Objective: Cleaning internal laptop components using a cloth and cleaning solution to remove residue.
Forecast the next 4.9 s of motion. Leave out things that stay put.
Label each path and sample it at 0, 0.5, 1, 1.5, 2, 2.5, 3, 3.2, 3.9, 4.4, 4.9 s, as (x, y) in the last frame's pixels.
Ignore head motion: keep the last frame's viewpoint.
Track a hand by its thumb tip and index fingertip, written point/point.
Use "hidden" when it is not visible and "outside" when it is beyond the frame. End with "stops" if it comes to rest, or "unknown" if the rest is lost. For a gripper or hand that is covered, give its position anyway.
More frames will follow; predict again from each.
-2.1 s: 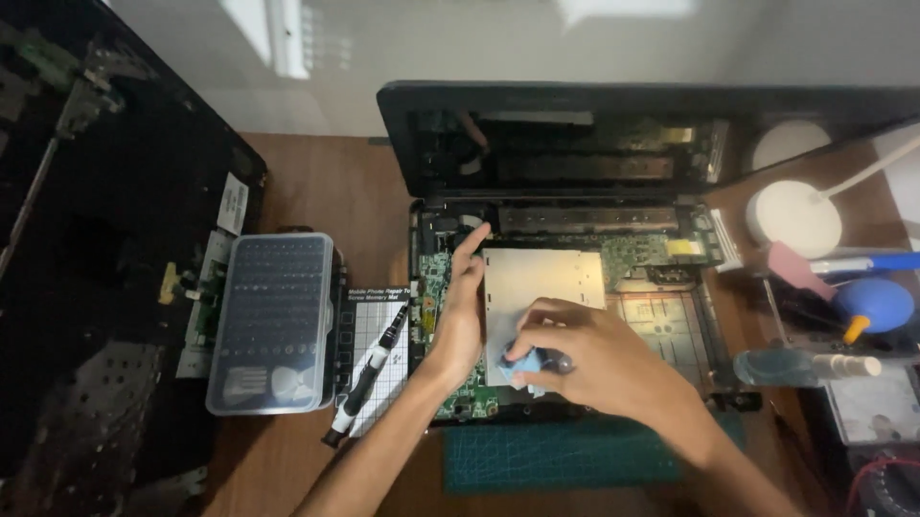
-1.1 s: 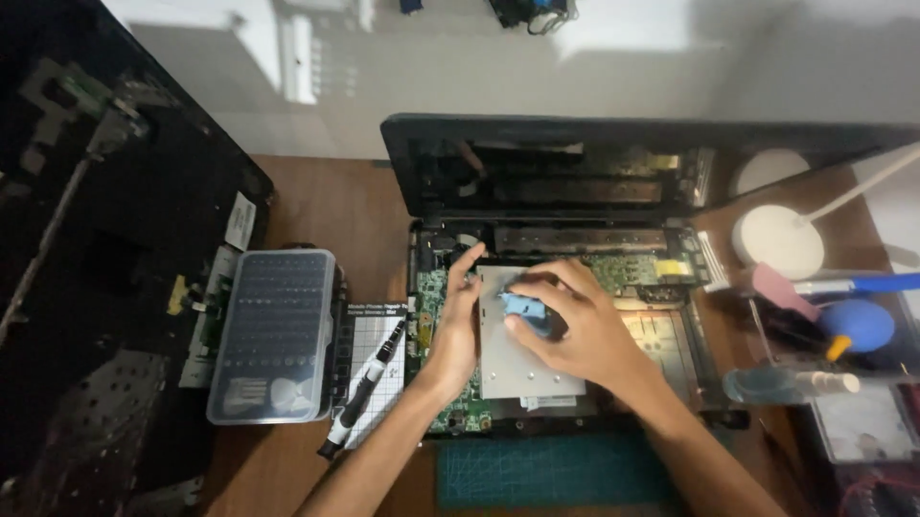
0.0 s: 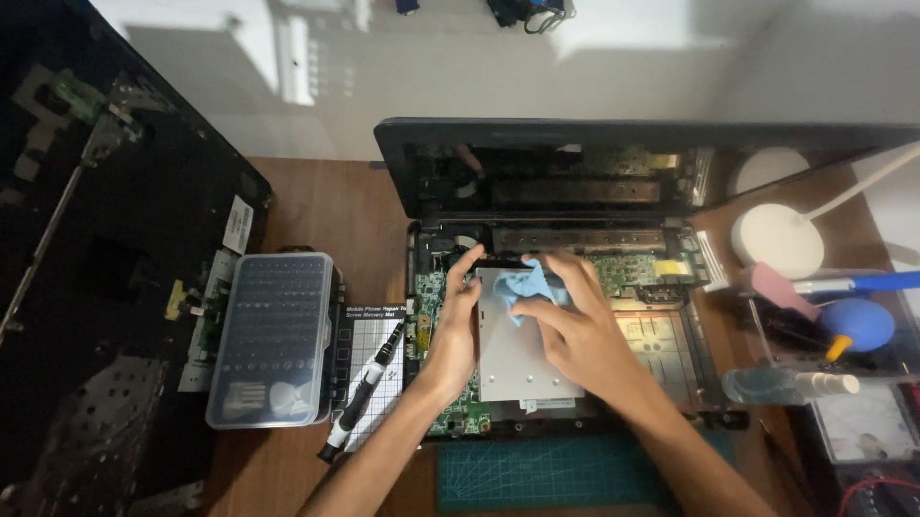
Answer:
light blue cleaning cloth: (529, 289) (525, 293) (512, 305) (519, 297) (517, 306) (523, 300) (526, 295) (533, 288) (522, 298) stops
left hand: (473, 278)/(484, 239) (473, 281)/(483, 243) (487, 290)/(485, 251) (506, 307)/(493, 248) (487, 295)/(487, 249) (484, 295)/(509, 292) (484, 292)/(509, 270) (476, 284)/(491, 237) stops
right hand: (546, 303)/(517, 315) (549, 296)/(528, 329) (529, 320)/(523, 298) (535, 307)/(543, 313) (518, 319)/(530, 307) (533, 301)/(554, 284) (565, 287)/(557, 279) (567, 291)/(554, 294) (543, 298)/(516, 294) (551, 308)/(522, 316) (535, 305)/(519, 278)

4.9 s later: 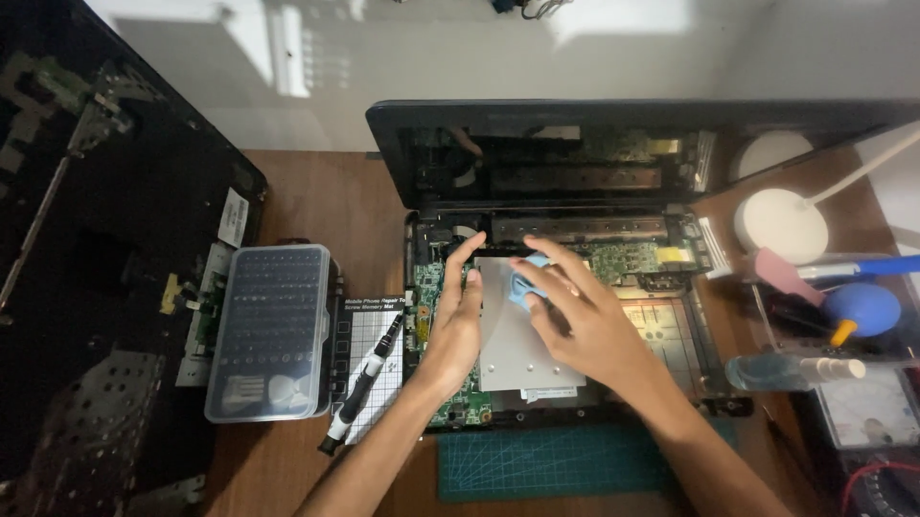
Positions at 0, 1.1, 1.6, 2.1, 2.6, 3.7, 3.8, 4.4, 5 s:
light blue cleaning cloth: (525, 281) (531, 288) (528, 291) (521, 288) (522, 282) (526, 291) (524, 292) (509, 279) (509, 301)
right hand: (535, 294)/(518, 267) (546, 294)/(512, 294) (552, 290)/(525, 288) (540, 293)/(519, 284) (545, 290)/(519, 288) (528, 305)/(509, 298) (529, 304)/(512, 292) (558, 327)/(511, 290) (536, 312)/(508, 314)

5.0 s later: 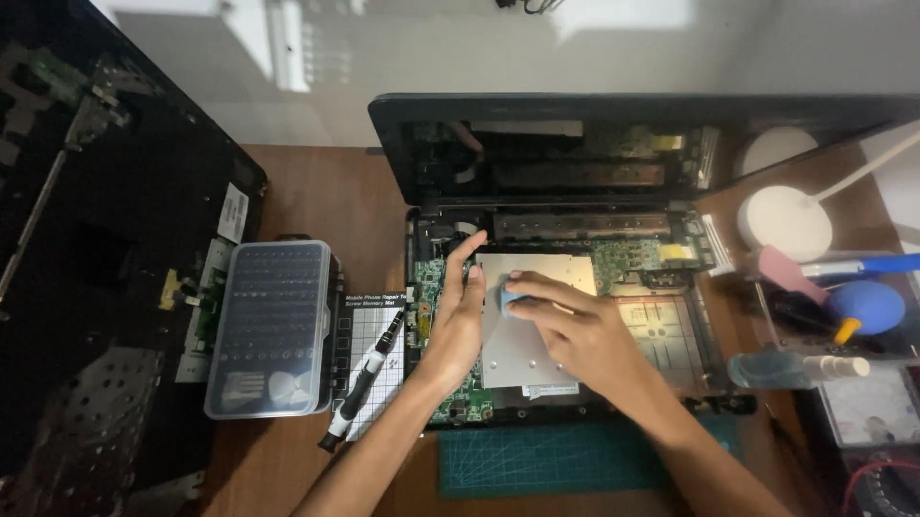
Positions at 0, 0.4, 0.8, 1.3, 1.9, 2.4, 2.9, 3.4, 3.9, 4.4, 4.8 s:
light blue cleaning cloth: (510, 297) (516, 305) (519, 279) (522, 305) (517, 308) (511, 276) (510, 285) (512, 267) (501, 328) (507, 296) (503, 289)
left hand: (473, 264)/(486, 225) (474, 265)/(485, 226) (492, 280)/(488, 224) (493, 282)/(488, 227) (473, 264)/(481, 225) (448, 253)/(483, 222) (441, 259)/(477, 230) (445, 256)/(481, 223) (456, 256)/(490, 226) (443, 255)/(479, 227) (441, 260)/(479, 231)
right hand: (537, 308)/(510, 310) (518, 331)/(519, 328) (547, 298)/(520, 289) (543, 319)/(519, 324) (543, 326)/(508, 323) (527, 281)/(505, 270) (530, 293)/(517, 294) (530, 283)/(512, 270) (518, 338)/(501, 334) (529, 303)/(509, 294) (526, 296)/(502, 284)

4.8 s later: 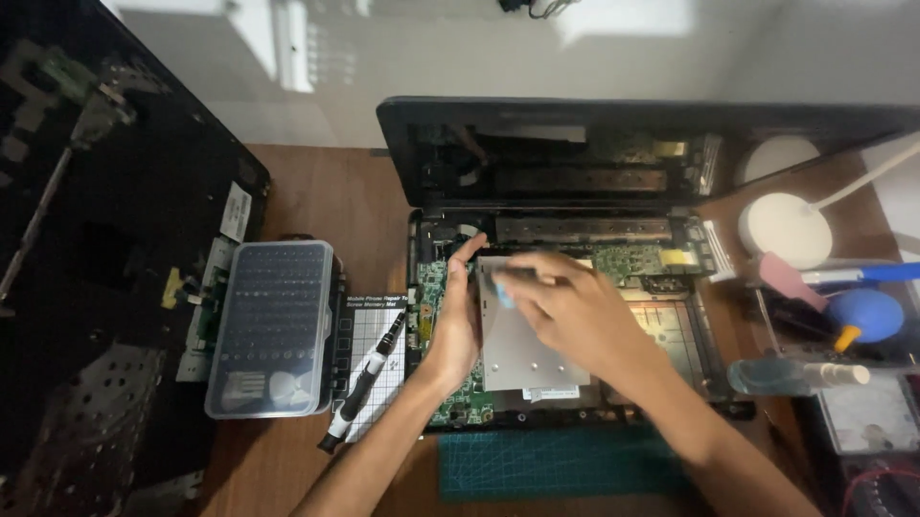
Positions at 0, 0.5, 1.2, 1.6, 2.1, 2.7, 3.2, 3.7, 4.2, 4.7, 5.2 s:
light blue cleaning cloth: (505, 292) (498, 250) (509, 285) (515, 276) (513, 293) (515, 299) (511, 298) (534, 299) (524, 293) (503, 352) (519, 345)
right hand: (527, 299)/(503, 287) (518, 299)/(486, 280) (524, 296)/(505, 270) (529, 289)/(523, 274) (534, 292)/(517, 294) (523, 310)/(538, 306) (542, 312)/(527, 314) (549, 301)/(538, 314) (531, 311)/(510, 284) (501, 350)/(490, 351) (527, 355)/(499, 336)

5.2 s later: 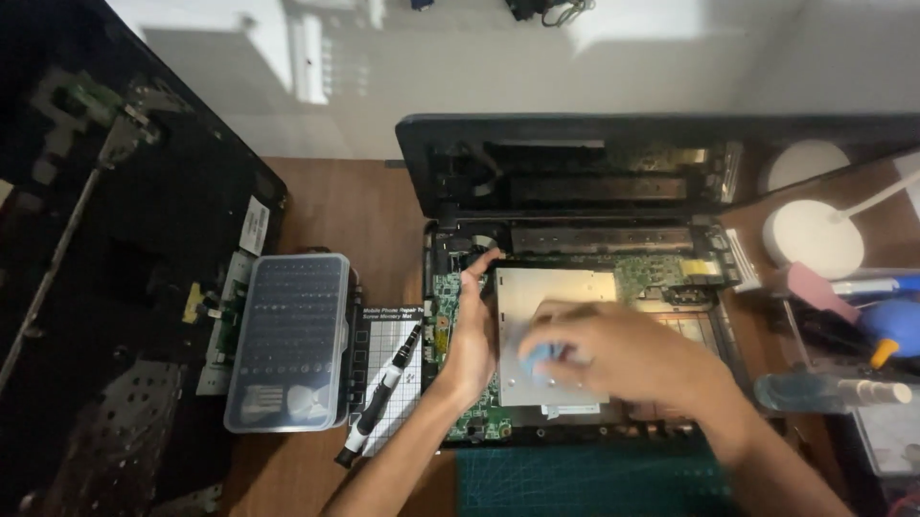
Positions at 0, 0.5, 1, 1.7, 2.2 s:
light blue cleaning cloth: (539, 358) (566, 285) (589, 278) (532, 308) (517, 339)
right hand: (547, 368)/(519, 348) (576, 296)/(569, 279) (608, 289)/(588, 267) (571, 338)/(545, 341) (536, 349)/(513, 353)

